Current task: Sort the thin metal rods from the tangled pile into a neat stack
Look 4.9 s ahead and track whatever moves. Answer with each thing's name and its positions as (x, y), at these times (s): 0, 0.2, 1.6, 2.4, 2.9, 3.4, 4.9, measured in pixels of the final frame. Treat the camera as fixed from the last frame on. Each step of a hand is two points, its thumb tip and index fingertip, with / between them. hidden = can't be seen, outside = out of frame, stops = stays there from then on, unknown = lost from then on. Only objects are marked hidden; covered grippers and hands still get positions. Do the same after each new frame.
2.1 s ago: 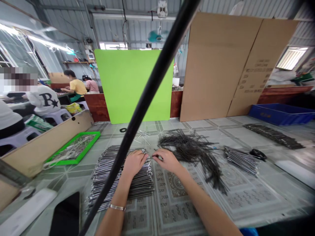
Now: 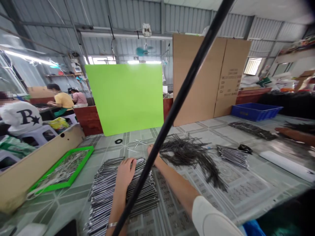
thin metal rod: hidden (145, 152) (150, 160) (146, 157) (130, 161) (131, 164) hidden
left hand: (136, 160)/(136, 161) (140, 160)/(139, 153) (146, 162)/(145, 164) (140, 160)/(139, 150) (120, 158)/(117, 152) (128, 158)/(128, 154) (149, 163)/(148, 162)
right hand: (144, 150)/(145, 149) (151, 149)/(149, 149) (156, 159)/(154, 158) (154, 159)/(152, 159) (142, 165)/(140, 166) (131, 174)/(130, 175) (154, 156)/(153, 156)

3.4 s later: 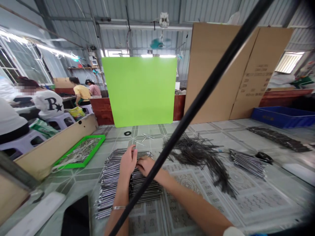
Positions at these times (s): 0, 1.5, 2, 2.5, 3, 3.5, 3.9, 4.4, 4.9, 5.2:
thin metal rod: hidden (160, 151) (155, 153) (153, 153) (154, 153) (156, 153) (157, 154) (157, 155) (158, 144) (158, 150)
left hand: (136, 149)/(136, 146) (155, 157)/(154, 156) (153, 156)/(153, 156) (150, 155)/(150, 155) stops
right hand: (137, 165)/(136, 166) (161, 151)/(160, 151) (166, 151)/(164, 151) (168, 149)/(167, 149) (168, 150)/(169, 150) (162, 153)/(159, 153) (162, 154)/(158, 154) (157, 160)/(154, 161) (162, 149)/(159, 149) (159, 152)/(157, 151)

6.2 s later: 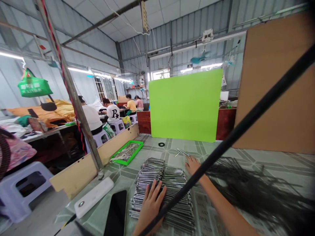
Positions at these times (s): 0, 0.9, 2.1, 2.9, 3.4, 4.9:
thin metal rod: hidden hidden (194, 177) (193, 179) (193, 178) (196, 184)
left hand: (163, 204)/(167, 187) (162, 202)/(166, 188) (190, 181)/(191, 180) (189, 180)/(189, 182) (188, 180)/(186, 181) (190, 183)/(189, 184)
right hand: (187, 163)/(186, 157) (201, 161)/(198, 154) (216, 186)/(214, 181) (221, 185)/(219, 184) (207, 184)/(203, 183) (208, 187)/(204, 186)

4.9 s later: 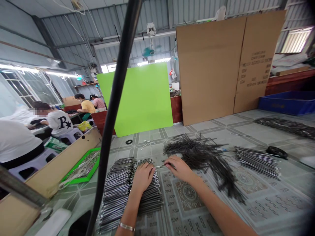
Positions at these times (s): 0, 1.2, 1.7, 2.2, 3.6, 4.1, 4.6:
thin metal rod: (159, 167) (135, 170) hidden hidden hidden hidden hidden
thin metal rod: hidden hidden hidden hidden (154, 159) (155, 161) (147, 162)
left hand: (154, 168)/(155, 169) (124, 159)/(132, 159) (143, 163)/(145, 166) (144, 165)/(145, 161) (148, 165)/(149, 164) (150, 166)/(151, 167) (136, 172)/(133, 157)
right hand: (167, 165)/(165, 165) (136, 179)/(136, 179) (151, 150)/(148, 149) unknown

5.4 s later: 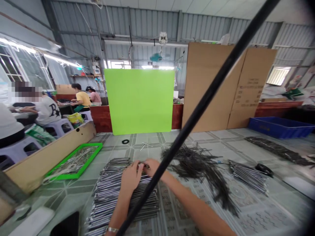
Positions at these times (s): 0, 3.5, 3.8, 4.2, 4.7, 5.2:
short silver rod: hidden (171, 163) (172, 163) (151, 156) (158, 163) (156, 166)

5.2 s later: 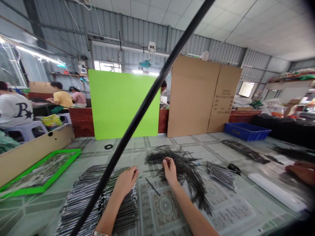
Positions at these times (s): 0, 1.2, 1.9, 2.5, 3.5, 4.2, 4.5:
short silver rod: (137, 170) (132, 163) (135, 164) (136, 164) (139, 171) (137, 165) hidden
thin black rod: (153, 187) (153, 187) (153, 187) (153, 187) (147, 175) (146, 174) (149, 171)
left hand: (137, 170)/(136, 174) (135, 165)/(132, 171) (138, 168)/(134, 172) (139, 169)/(135, 173) (129, 161)/(134, 169) (139, 169)/(144, 169) (135, 169)/(138, 155)
right hand: (165, 160)/(164, 160) (162, 161)/(163, 158) (154, 173)/(151, 168) (152, 178)/(150, 176) (147, 174)/(144, 174) (145, 176)/(144, 175) (147, 173)/(146, 172)

